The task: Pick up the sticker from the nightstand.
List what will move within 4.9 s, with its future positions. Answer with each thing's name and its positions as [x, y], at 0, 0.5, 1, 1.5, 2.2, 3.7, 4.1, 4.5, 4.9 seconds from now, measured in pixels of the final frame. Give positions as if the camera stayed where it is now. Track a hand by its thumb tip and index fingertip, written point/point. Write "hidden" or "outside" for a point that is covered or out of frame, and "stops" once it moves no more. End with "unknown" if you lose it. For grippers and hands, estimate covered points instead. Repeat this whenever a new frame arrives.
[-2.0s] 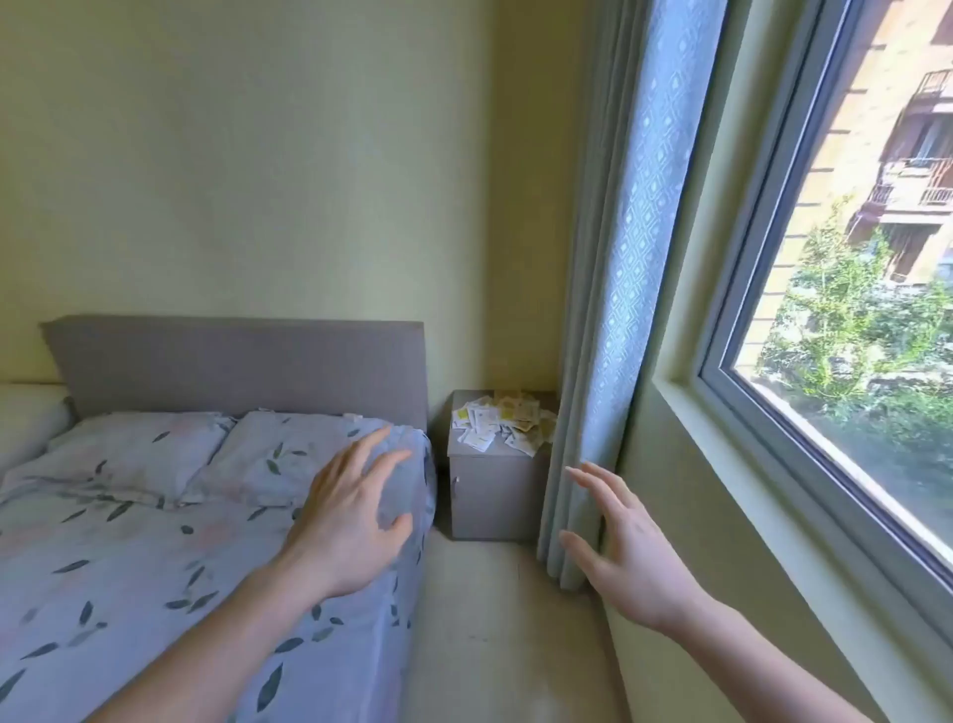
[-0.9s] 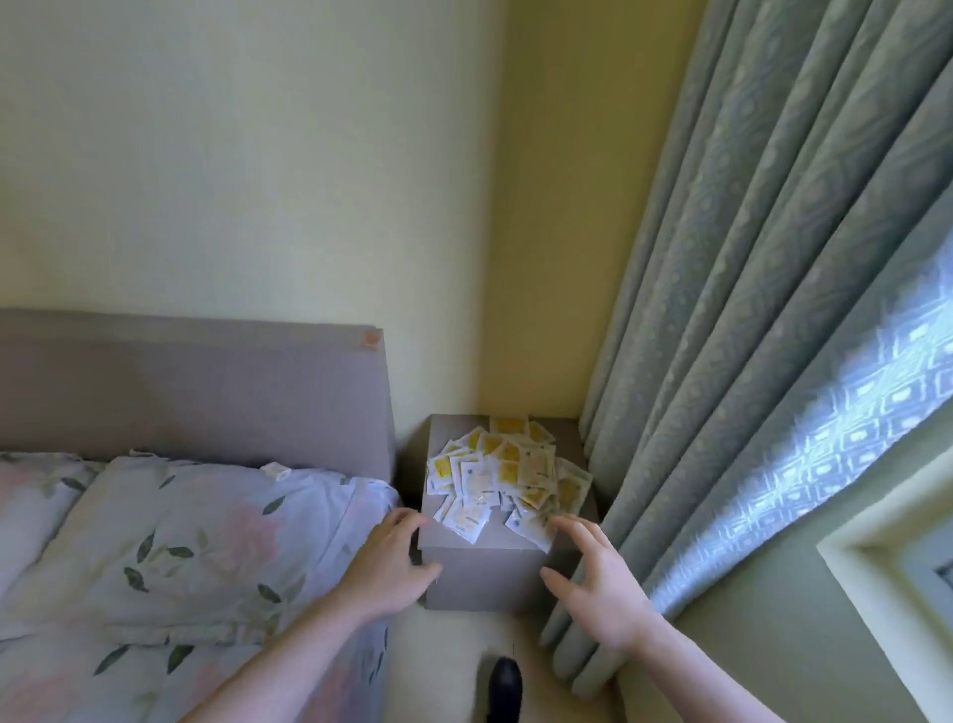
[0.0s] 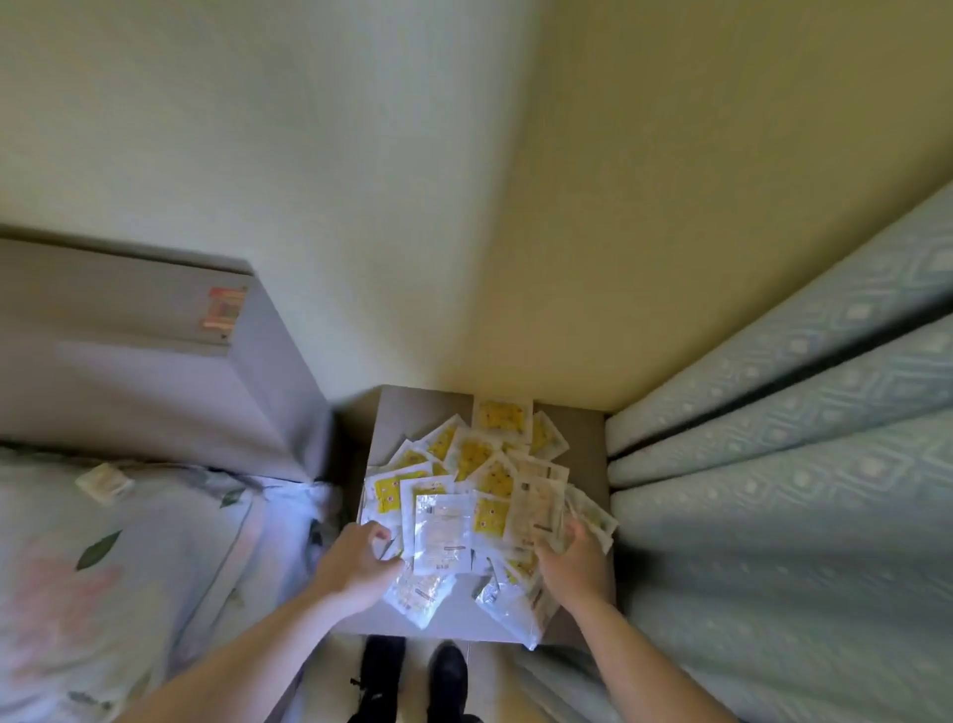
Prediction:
bunch of white sticker packets: [442, 532] [442, 532] [441, 528] [438, 518] [393, 560] [411, 559] [398, 560] [381, 574] [372, 581]
bunch of white and yellow sticker packets: [536, 510] [534, 506] [542, 509] [545, 511] [494, 528] [530, 529] [495, 517] [496, 515] [516, 501]
left hand: [402, 559]/[391, 539] [438, 535]/[418, 523] [441, 531]/[411, 529] [432, 524]/[421, 538] [380, 558]/[362, 562] [404, 556]/[380, 558] [388, 557]/[372, 557] [370, 572]/[350, 576] [359, 578]/[335, 588]
right hand: [537, 539]/[558, 518] [516, 513]/[550, 509] [529, 519]/[566, 513] [566, 526]/[565, 527] [520, 529]/[535, 523] [556, 525]/[553, 524] [518, 503]/[519, 508] [518, 500]/[518, 504] [540, 489]/[537, 497]

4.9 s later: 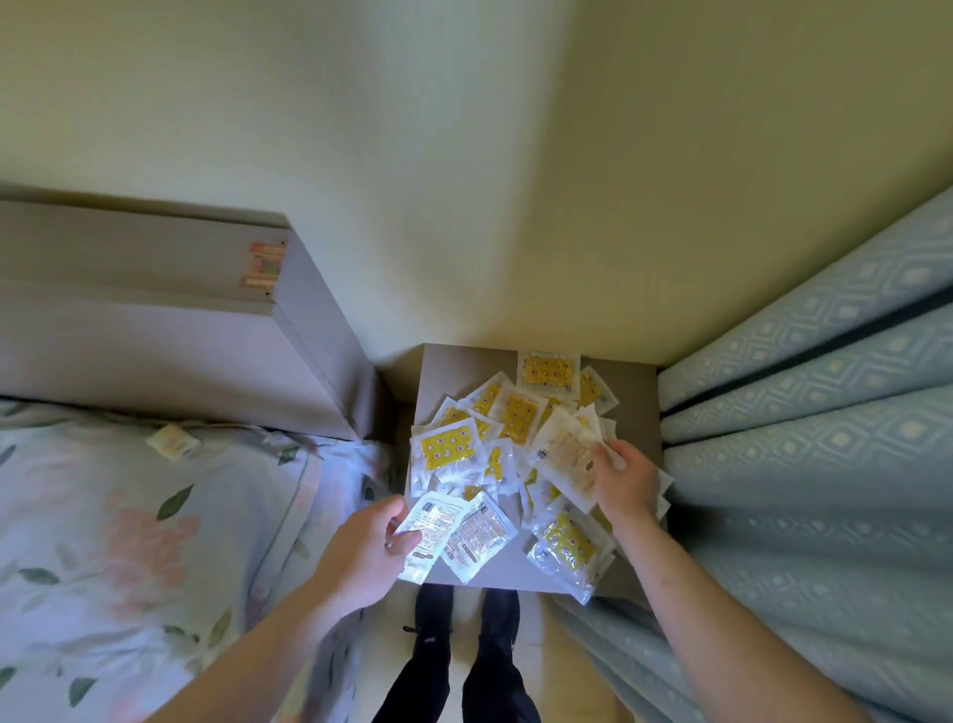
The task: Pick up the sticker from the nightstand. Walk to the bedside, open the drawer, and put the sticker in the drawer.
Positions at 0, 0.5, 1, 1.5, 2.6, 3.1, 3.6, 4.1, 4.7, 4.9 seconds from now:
bunch of white sticker packets: [427, 534] [419, 582] [440, 634] outside hidden hidden hidden hidden hidden hidden
bunch of white and yellow sticker packets: [567, 456] [574, 573] [580, 543] [594, 655] hidden hidden hidden hidden hidden hidden
left hand: [414, 531]/[393, 540] [404, 576]/[379, 587] [422, 633]/[398, 650] outside unknown
right hand: [593, 444]/[590, 452] [595, 573]/[585, 574] [602, 546]/[596, 543] [623, 639]/[615, 638] unknown

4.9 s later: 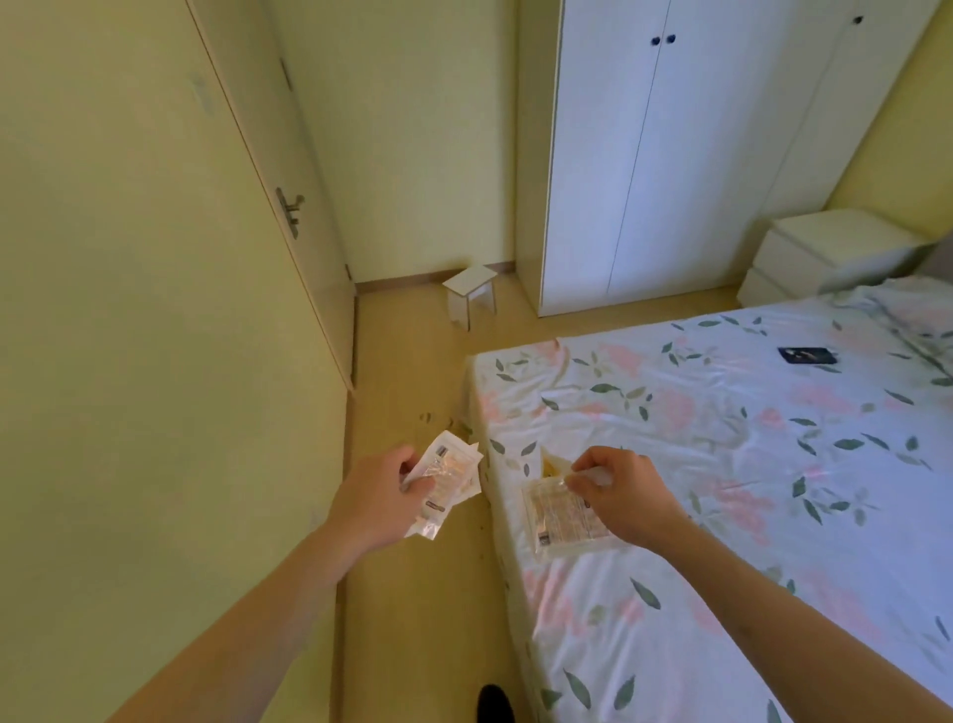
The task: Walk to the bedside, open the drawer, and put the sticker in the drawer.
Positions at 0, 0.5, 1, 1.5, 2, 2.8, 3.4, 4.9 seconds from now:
bunch of white sticker packets: [444, 482] [393, 312] [416, 226] [436, 177] [487, 154] [635, 140] [718, 152] [762, 241]
bunch of white and yellow sticker packets: [567, 510] [476, 324] [469, 243] [478, 190] [513, 165] [658, 148] [741, 145] [806, 230]
left hand: [430, 474]/[420, 480] [381, 304]/[376, 305] [409, 217]/[405, 217] [431, 165]/[429, 167] [485, 146]/[477, 142] [635, 130]/[627, 125] [721, 141]/[716, 142] [765, 233]/[766, 232]
right hand: [569, 473]/[572, 481] [481, 302]/[483, 304] [477, 230]/[477, 231] [486, 179]/[486, 180] [523, 158]/[522, 157] [672, 140]/[671, 141] [754, 141]/[753, 140] [815, 230]/[814, 228]

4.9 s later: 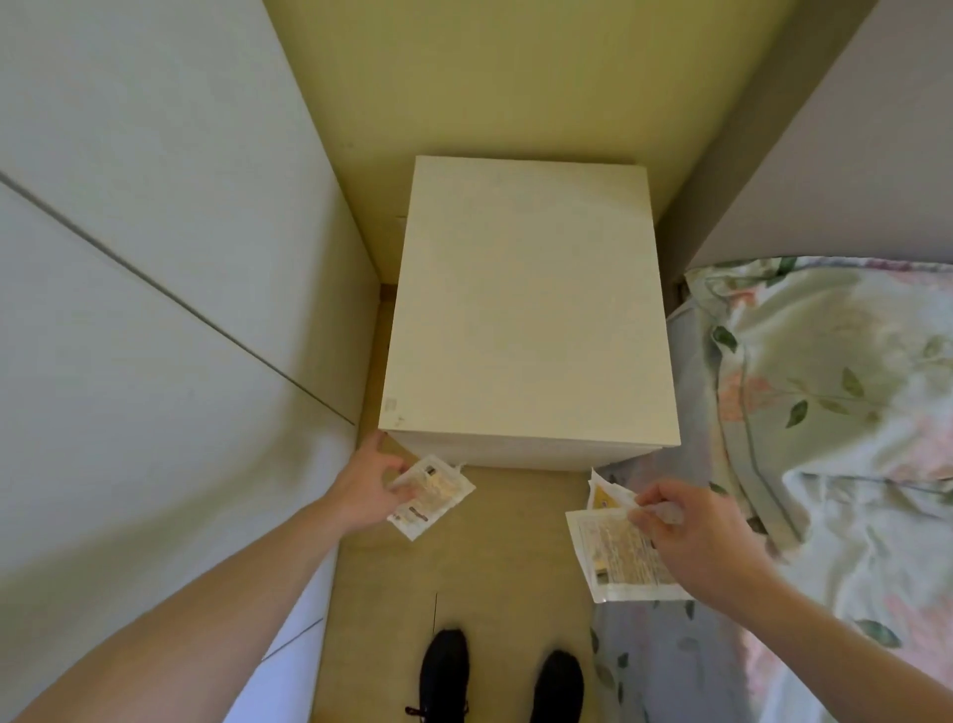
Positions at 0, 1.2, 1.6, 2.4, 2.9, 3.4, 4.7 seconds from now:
bunch of white sticker packets: [429, 495] [419, 624] [412, 661] [482, 551] [466, 542] stops
bunch of white and yellow sticker packets: [625, 549] [612, 610] [617, 617] [628, 613] [595, 596] [546, 575] [537, 536]
white nightstand drawer: [524, 449] [522, 550] [524, 594] stops
left hand: [422, 489]/[418, 481] [412, 601]/[413, 596] [399, 642]/[390, 644] [476, 544]/[475, 560] [447, 572]/[444, 552] [399, 568]/[408, 554] [382, 638]/[361, 602]
right hand: [635, 511]/[632, 514] [623, 570]/[623, 581] [640, 588]/[639, 600] [651, 579]/[645, 589] [608, 560]/[606, 571] [559, 540]/[553, 546] [639, 672]/[653, 623]

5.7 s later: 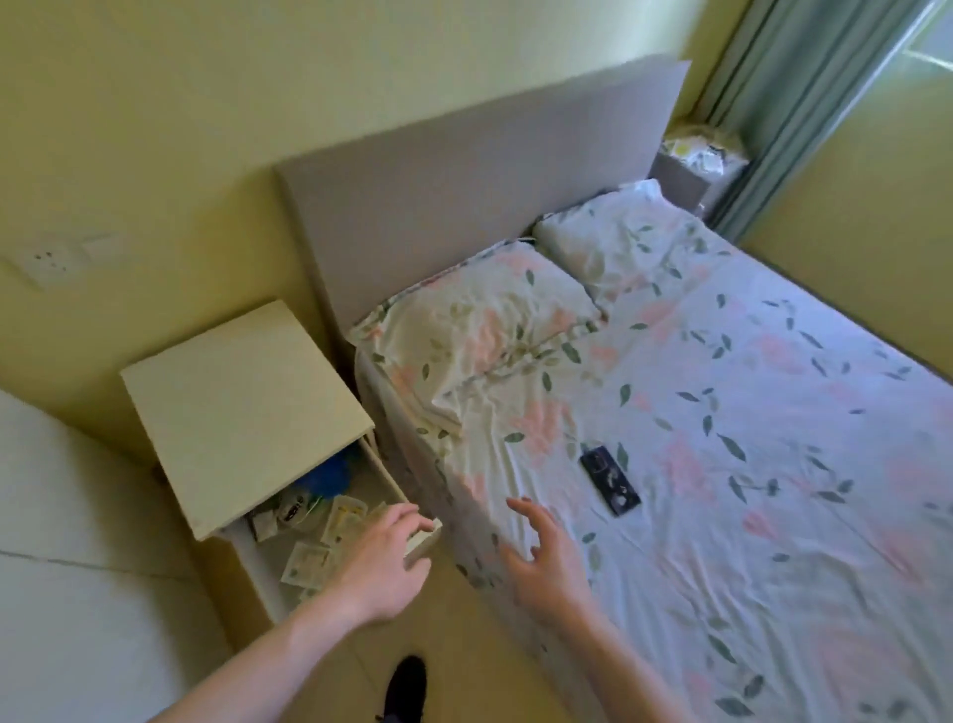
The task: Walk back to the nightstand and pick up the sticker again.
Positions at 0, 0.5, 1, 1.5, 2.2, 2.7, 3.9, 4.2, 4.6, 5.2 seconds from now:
left hand: [429, 554]/[434, 521] outside outside unknown
right hand: [496, 543]/[500, 499] outside unknown

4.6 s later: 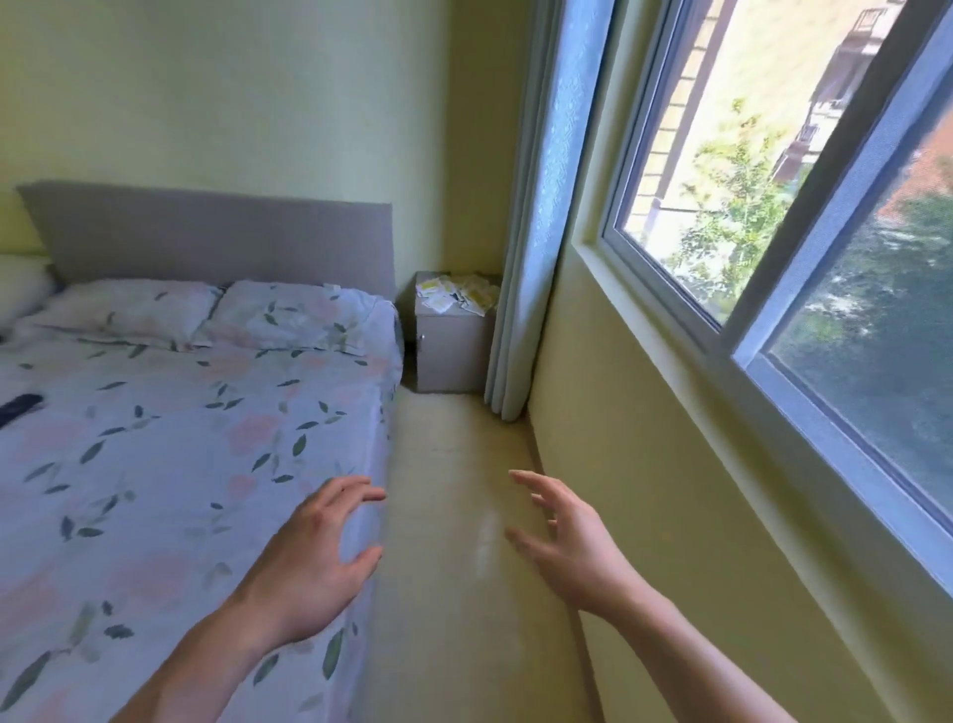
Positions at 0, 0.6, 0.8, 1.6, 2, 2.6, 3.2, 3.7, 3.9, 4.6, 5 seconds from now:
sticker packet with white printed back: hidden [440, 302] [440, 302] [440, 302] [440, 302] [440, 302] [446, 308] [440, 312] [442, 320] [442, 335] [442, 335]
yellow sticker packet: hidden hidden hidden [476, 296] [476, 296] [476, 296] [474, 294] [484, 308] [483, 309] [461, 310] [458, 321]
left hand: [381, 541]/[388, 492] [388, 333]/[388, 313] [423, 296]/[425, 280] [402, 242]/[403, 236] [425, 238]/[427, 236] [435, 274]/[432, 276] [444, 297]/[436, 293] [439, 296]/[434, 294] [440, 299]/[434, 301] [433, 301]/[428, 299] [415, 310]/[414, 308]
right hand: [508, 532]/[508, 473] [478, 341]/[477, 314] [493, 309]/[492, 288] [456, 250]/[457, 242] [471, 249]/[477, 246] [473, 272]/[482, 273] [472, 294]/[479, 293] [476, 306]/[483, 313] [476, 306]/[483, 313] [455, 306]/[459, 315] [456, 321]/[459, 322]

